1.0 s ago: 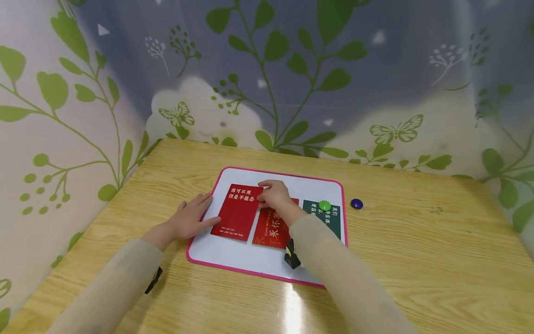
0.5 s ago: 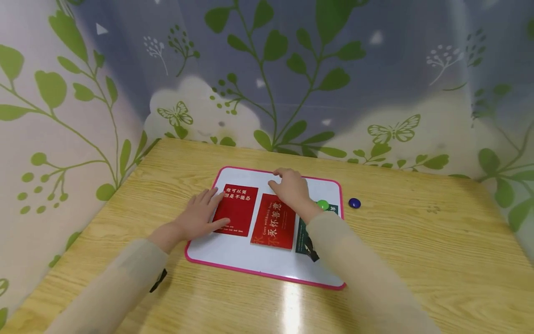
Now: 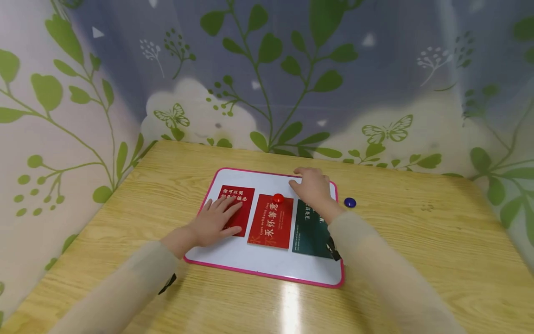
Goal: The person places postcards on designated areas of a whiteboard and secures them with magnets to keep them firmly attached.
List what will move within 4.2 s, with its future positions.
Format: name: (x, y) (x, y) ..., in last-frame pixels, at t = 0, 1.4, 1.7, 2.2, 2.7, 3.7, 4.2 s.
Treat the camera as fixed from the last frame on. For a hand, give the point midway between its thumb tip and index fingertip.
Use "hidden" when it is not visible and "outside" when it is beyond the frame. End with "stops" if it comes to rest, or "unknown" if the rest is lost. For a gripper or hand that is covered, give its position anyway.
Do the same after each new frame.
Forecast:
blue round magnet: (350, 202) (350, 202) (350, 202) (349, 201) (335, 192) (274, 183) (251, 185)
right hand: (291, 176) (345, 193) (348, 199) (345, 199) (332, 192) (273, 181) (251, 184)

